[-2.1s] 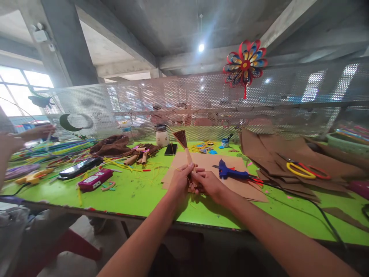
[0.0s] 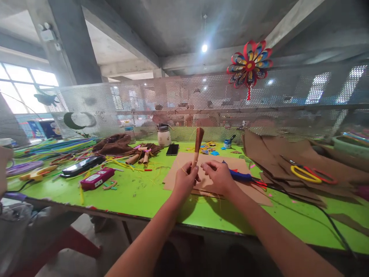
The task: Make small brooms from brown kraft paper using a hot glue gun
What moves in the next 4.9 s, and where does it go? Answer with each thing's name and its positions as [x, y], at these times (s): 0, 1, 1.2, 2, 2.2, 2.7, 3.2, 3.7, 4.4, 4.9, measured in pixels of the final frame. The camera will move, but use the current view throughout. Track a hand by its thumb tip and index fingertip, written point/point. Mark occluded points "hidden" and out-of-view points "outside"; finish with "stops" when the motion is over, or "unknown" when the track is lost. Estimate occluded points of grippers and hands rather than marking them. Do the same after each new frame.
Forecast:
small kraft paper broom with yellow string: [196, 157] [209, 159] [206, 160] [200, 163] [201, 164] [202, 163] [196, 162] [196, 162] [182, 156] [187, 155]
left hand: [201, 167]/[200, 166] [209, 174]/[208, 179] [208, 172]/[207, 179] [199, 173]/[202, 169] [198, 173]/[201, 171] [199, 173]/[201, 173] [196, 172]/[196, 177] [200, 169]/[198, 175] [189, 161]/[189, 166] [193, 162]/[193, 165]
right hand: [201, 164]/[201, 168] [203, 162]/[206, 175] [202, 164]/[204, 174] [201, 170]/[200, 172] [202, 170]/[200, 175] [203, 169]/[203, 175] [208, 163]/[205, 165] [204, 167]/[203, 165] [210, 194]/[201, 197] [290, 248]/[307, 272]

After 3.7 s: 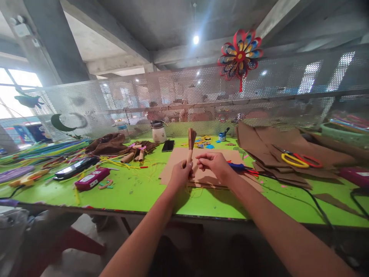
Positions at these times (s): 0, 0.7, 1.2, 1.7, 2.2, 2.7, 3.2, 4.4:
small kraft paper broom with yellow string: [190, 156] [176, 151] [181, 150] [194, 152] [202, 161] [186, 175] [184, 172] [183, 155]
left hand: [194, 163]/[193, 168] [183, 155]/[184, 160] [187, 156]/[188, 160] [197, 161]/[196, 161] [201, 177]/[196, 163] [185, 225]/[188, 207] [132, 212]/[140, 198] [184, 151]/[191, 150]
right hand: [198, 160]/[197, 159] [204, 185]/[196, 189] [276, 228]/[290, 247] [203, 147]/[203, 145] [204, 145]/[206, 145] [187, 151]/[184, 148] [184, 151]/[180, 149] [188, 157]/[185, 164]

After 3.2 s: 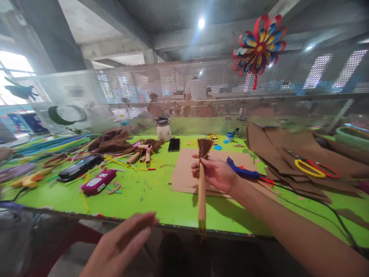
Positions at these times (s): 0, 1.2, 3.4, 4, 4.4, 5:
small kraft paper broom with yellow string: [202, 183] [197, 161] hidden [190, 155] [193, 159] [192, 158]
left hand: [152, 233]/[157, 212] [199, 157]/[205, 156] unknown
right hand: [201, 159]/[196, 156] [204, 165]/[200, 172] [211, 187]/[209, 192] [210, 179]/[211, 183] [229, 172]/[230, 174] [232, 175]/[230, 178]

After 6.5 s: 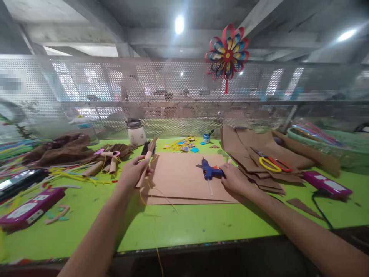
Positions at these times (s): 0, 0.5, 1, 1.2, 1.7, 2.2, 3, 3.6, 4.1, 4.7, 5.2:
small kraft paper broom with yellow string: [147, 161] [114, 181] [127, 182] [128, 186] [138, 178] stops
blue hot glue gun: [211, 171] [231, 160] [245, 160] stops
light brown kraft paper sheet: [186, 175] [186, 175] [186, 175] [186, 175] [186, 175] [190, 166] [194, 175] stops
left hand: [151, 160]/[149, 156] [118, 187]/[115, 188] [132, 182]/[128, 183] [132, 183]/[126, 186] [165, 195]/[168, 180] [159, 174]/[159, 176] [152, 179]/[147, 185] unknown
right hand: [224, 176]/[220, 172] [241, 161]/[238, 160] [255, 163]/[252, 160] [254, 164]/[251, 158] [225, 199]/[217, 183] [227, 176]/[224, 179] [235, 177]/[237, 182] [238, 183]/[246, 194] [237, 181]/[249, 192] [237, 186]/[249, 195] [243, 182]/[241, 183]

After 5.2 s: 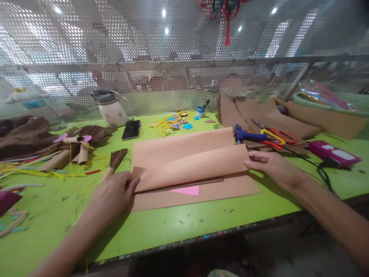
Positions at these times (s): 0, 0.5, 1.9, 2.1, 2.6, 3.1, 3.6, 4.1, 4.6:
left hand: [139, 178]/[130, 189] [137, 181]/[128, 192] [134, 190]/[121, 203] [135, 190]/[120, 203] [136, 189]/[120, 202] [134, 192]/[122, 205] [133, 190]/[128, 181] [142, 202]/[172, 193] [161, 209]/[173, 204]

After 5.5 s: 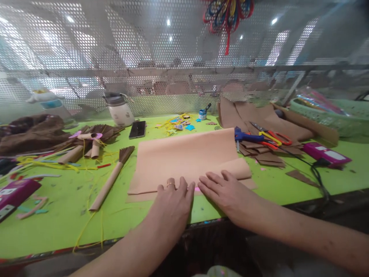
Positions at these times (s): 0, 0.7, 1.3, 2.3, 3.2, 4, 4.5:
light brown kraft paper sheet: [188, 160] [186, 159] [190, 161] [189, 163] [192, 165] [183, 163] [180, 162]
left hand: [183, 200]/[192, 185] [179, 200]/[191, 184] [186, 204]/[192, 185] [167, 205]/[174, 193] [134, 189]/[131, 188] [136, 183]/[132, 175] unknown
right hand: [217, 201]/[197, 187] [220, 199]/[199, 186] [219, 198]/[199, 190] [220, 195]/[204, 189] [221, 199]/[205, 192] [216, 196]/[202, 191] [214, 205]/[192, 188]

